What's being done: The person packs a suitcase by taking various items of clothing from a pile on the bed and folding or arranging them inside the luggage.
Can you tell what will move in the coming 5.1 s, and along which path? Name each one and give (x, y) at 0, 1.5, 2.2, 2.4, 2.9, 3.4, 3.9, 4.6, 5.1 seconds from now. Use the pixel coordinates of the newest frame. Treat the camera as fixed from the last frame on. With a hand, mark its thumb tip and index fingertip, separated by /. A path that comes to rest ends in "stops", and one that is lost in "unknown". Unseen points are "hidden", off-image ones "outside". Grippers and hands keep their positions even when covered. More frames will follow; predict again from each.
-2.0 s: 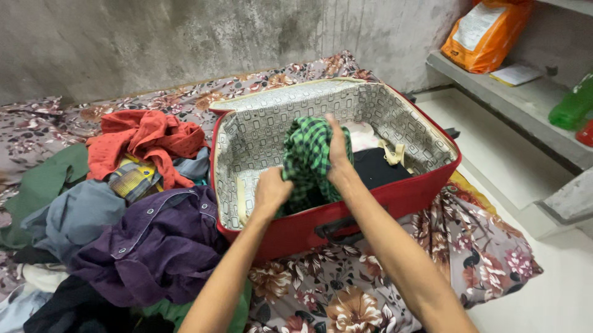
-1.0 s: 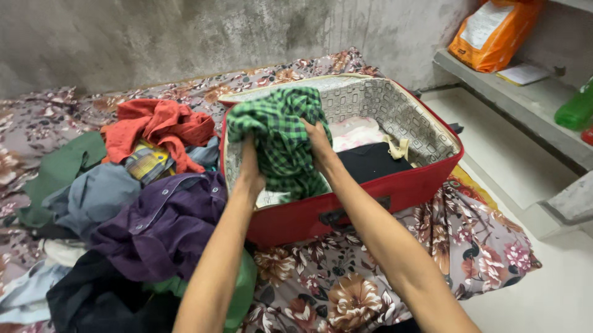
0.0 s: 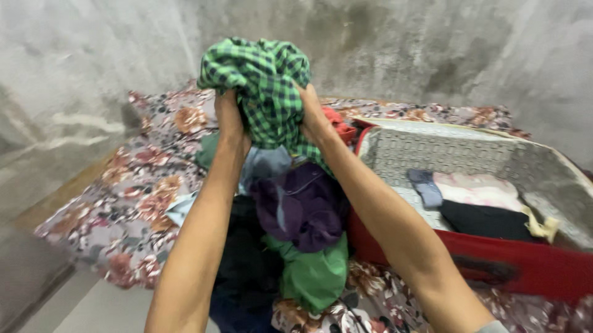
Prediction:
green checked shirt: (262, 93) (299, 147) stops
black trousers: (487, 221) (487, 221) (487, 221) (487, 221) (515, 208) (512, 208) (501, 193) (466, 167) (449, 166)
left hand: (233, 81)/(234, 68) (256, 143)/(244, 138) (438, 177)/(433, 170) (440, 190)/(436, 182) (433, 192)/(427, 185) (432, 192)/(426, 187) (447, 193)/(437, 178) (425, 158)/(431, 152) (412, 150)/(413, 141)
right hand: (291, 78)/(286, 79) (385, 147)/(384, 158) (487, 213)/(485, 202) (476, 216)/(478, 206) (470, 224)/(482, 220) (479, 217)/(477, 215) (502, 144)/(498, 150) (497, 122)/(516, 116) (447, 189)/(445, 175)

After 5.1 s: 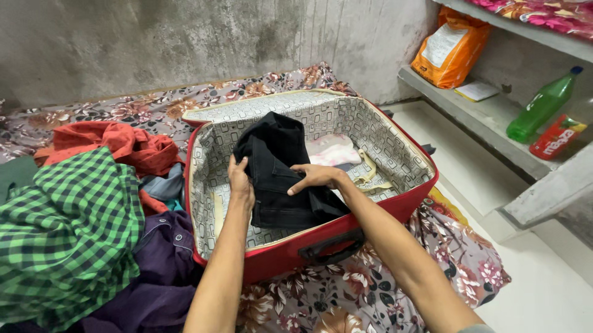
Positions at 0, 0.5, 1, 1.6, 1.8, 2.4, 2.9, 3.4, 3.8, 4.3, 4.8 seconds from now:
black trousers: (280, 174) (273, 174) (280, 176) (283, 181) (281, 184) (281, 181) (270, 197) (274, 181) (266, 195) (266, 190) (263, 188)
left hand: (247, 158)/(245, 146) (245, 153)/(218, 151) (259, 185)/(260, 173) (268, 221)/(256, 194) (257, 189)/(251, 183) (242, 154)/(244, 148) (255, 164)/(252, 156) (255, 179)/(245, 137) (234, 152)/(233, 143) (244, 172)/(206, 144) (249, 185)/(218, 152)
right hand: (290, 192)/(287, 173) (283, 179)/(291, 166) (312, 159)/(321, 154) (326, 165)/(329, 160) (320, 167)/(322, 162) (305, 158)/(312, 154) (280, 186)/(282, 165) (306, 125)/(307, 118) (284, 163)/(297, 134) (291, 217)/(292, 202) (286, 229)/(285, 227)

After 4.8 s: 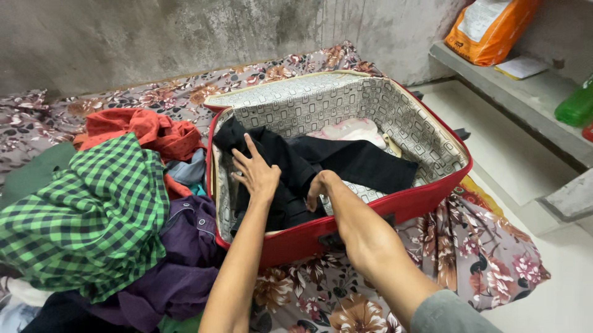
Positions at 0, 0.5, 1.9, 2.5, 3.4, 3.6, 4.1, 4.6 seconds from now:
black trousers: (289, 171) (286, 175) (316, 159) (296, 141) (300, 169) (294, 172) (297, 161) (304, 160)
left hand: (274, 168)/(243, 135) (271, 180)/(235, 149) (285, 148)/(286, 135) (263, 143)/(249, 113) (276, 169)/(261, 144) (279, 177)/(268, 159) (281, 155)/(271, 152) (265, 139)/(292, 138)
right hand: (312, 213)/(310, 211) (312, 208)/(315, 200) (326, 100)/(322, 129) (351, 84)/(343, 92) (323, 165)/(318, 157) (326, 154)/(322, 146) (322, 128)/(314, 132) (345, 114)/(316, 128)

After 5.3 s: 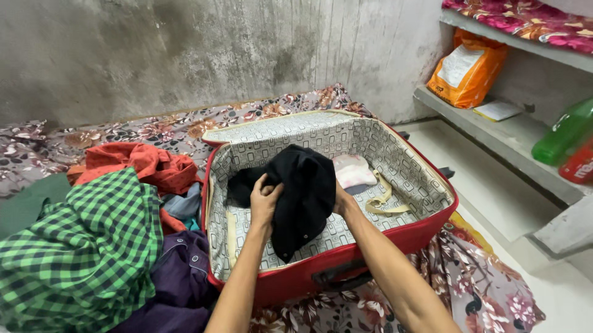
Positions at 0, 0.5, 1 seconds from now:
black trousers: (300, 196) (293, 196) (276, 188)
left hand: (281, 186)/(270, 175) (272, 183)/(261, 180) (257, 177)/(233, 162)
right hand: (324, 165)/(304, 174) (321, 157)/(296, 166) (302, 163)/(282, 170)

